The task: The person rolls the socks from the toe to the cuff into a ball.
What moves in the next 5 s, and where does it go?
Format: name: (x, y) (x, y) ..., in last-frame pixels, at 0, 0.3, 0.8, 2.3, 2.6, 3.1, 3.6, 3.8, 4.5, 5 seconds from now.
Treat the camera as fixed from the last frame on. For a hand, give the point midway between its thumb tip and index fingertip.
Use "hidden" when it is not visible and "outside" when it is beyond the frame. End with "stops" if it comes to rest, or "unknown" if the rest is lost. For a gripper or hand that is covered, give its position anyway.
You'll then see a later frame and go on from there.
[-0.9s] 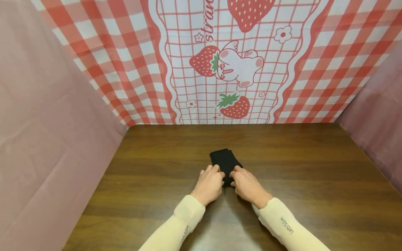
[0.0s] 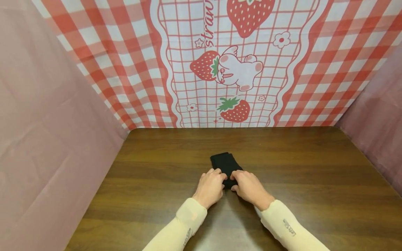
right hand: (235, 184) (234, 182) (234, 181) (232, 177) stops

